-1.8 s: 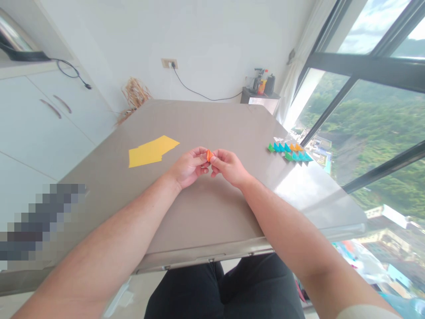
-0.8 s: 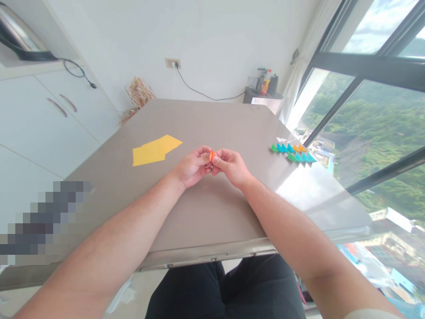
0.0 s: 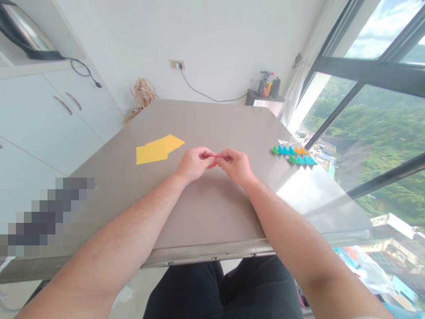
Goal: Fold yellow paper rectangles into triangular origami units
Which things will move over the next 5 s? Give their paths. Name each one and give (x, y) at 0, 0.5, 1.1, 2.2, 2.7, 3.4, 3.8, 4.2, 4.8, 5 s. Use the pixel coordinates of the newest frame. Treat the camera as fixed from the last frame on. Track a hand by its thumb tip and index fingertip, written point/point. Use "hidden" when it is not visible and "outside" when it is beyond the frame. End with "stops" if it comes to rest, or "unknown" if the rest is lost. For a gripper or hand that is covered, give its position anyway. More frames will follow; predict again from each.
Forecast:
orange-red origami piece: (215, 162) (216, 163) (217, 155) (217, 155) (217, 156) (218, 153) stops
left hand: (218, 159)/(216, 160) (218, 159)/(216, 160) (213, 153)/(213, 153) (212, 152)/(213, 152) (215, 156)/(216, 156) (219, 153)/(218, 154) (219, 152)/(218, 155) (219, 152)/(217, 154) stops
right hand: (216, 159)/(217, 161) (220, 160)/(221, 162) (226, 159)/(222, 154) (225, 158)/(217, 156) (220, 159)/(216, 160) (217, 157)/(217, 160) (216, 156)/(216, 160) (214, 158)/(215, 159) (219, 156)/(218, 159) (221, 154)/(222, 150)

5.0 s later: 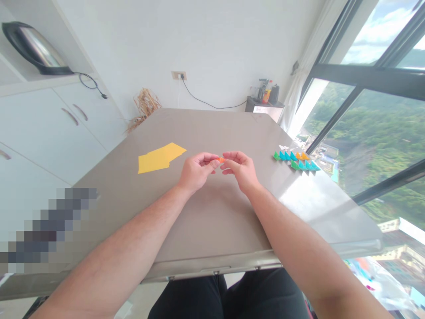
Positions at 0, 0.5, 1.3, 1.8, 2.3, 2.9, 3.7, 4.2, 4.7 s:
orange-red origami piece: (220, 160) (215, 162) (218, 166) (218, 169) (217, 171) (217, 162) stops
left hand: (221, 161)/(219, 158) (221, 165)/(219, 161) (220, 165)/(218, 166) (217, 166)/(216, 168) (219, 169)/(216, 172) (216, 165)/(214, 165) (218, 163)/(218, 159) stops
right hand: (223, 162)/(224, 157) (220, 162)/(219, 162) (221, 166)/(221, 168) (219, 168)/(220, 170) (219, 171)/(220, 172) (219, 167)/(219, 164) (219, 164)/(222, 169) (220, 165)/(219, 166) (222, 164)/(220, 165)

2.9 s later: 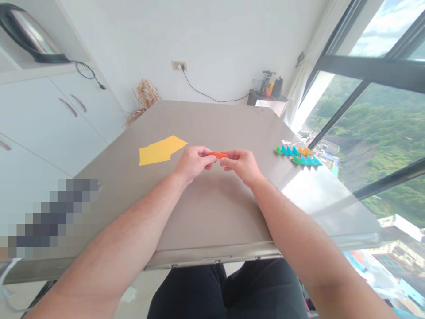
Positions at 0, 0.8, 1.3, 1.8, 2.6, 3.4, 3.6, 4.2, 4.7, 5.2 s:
left hand: (218, 158)/(216, 158) (220, 156)/(219, 152) (221, 159)/(220, 150) (222, 157)/(220, 151) (222, 161)/(224, 157) (224, 163)/(228, 152) (223, 161)/(227, 152) (227, 159)/(223, 153) (219, 154)/(217, 147) (225, 158)/(223, 150)
right hand: (220, 160)/(220, 157) (220, 157)/(223, 162) (222, 158)/(220, 159) (224, 157)/(221, 159) (224, 158)/(223, 163) (228, 158)/(226, 160) (228, 157)/(225, 159) (224, 159)/(220, 160) (228, 155)/(224, 155) (223, 158)/(222, 159)

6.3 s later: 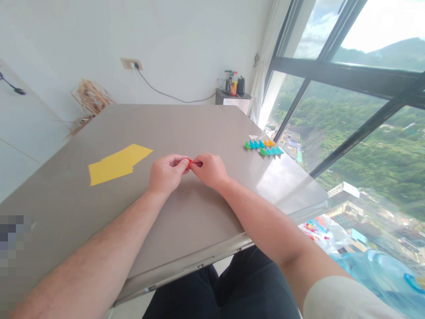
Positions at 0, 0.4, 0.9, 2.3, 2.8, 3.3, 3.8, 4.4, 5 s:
orange-red origami piece: (190, 163) (187, 161) (184, 158) (259, 153) stops
left hand: (188, 161)/(190, 160) (183, 157)/(183, 157) (181, 155)/(180, 155) (186, 157)/(187, 158) (185, 157)/(187, 158) (194, 175)/(196, 174) (194, 180)/(196, 176) (195, 181)/(197, 178) (168, 172)/(172, 174)
right hand: (192, 164)/(192, 168) (191, 164)/(189, 163) (193, 162)/(189, 165) (265, 154)/(262, 157) (264, 154)/(261, 156) (237, 172)/(236, 175) (237, 173)/(235, 177) (231, 175)/(230, 178) (174, 169)/(177, 172)

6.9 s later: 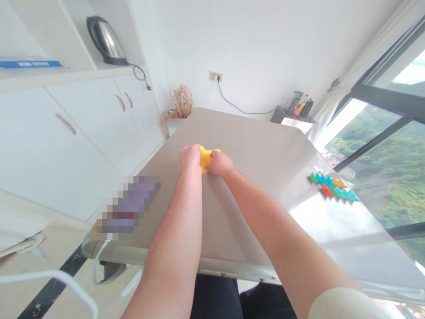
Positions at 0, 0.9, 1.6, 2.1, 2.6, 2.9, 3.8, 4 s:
yellow paper sheet: (205, 158) (207, 156) (213, 150) (255, 149) (265, 178) (265, 186) (269, 180) (268, 178)
stack of yellow paper sheets: (205, 167) (206, 170) (206, 168) (213, 159) (206, 162) stops
left hand: (199, 147)/(198, 147) (201, 148)/(199, 147) (203, 147)/(202, 147) (214, 155)/(212, 154) (251, 162)/(246, 166) (264, 180)/(261, 178) (262, 180)/(264, 174) (260, 179)/(263, 173)
right hand: (207, 168)/(210, 159) (215, 163)/(212, 161) (218, 155)/(223, 156) (260, 152)/(266, 157) (270, 178)/(279, 183) (268, 185)/(274, 188) (273, 178)/(272, 180) (276, 177)/(272, 174)

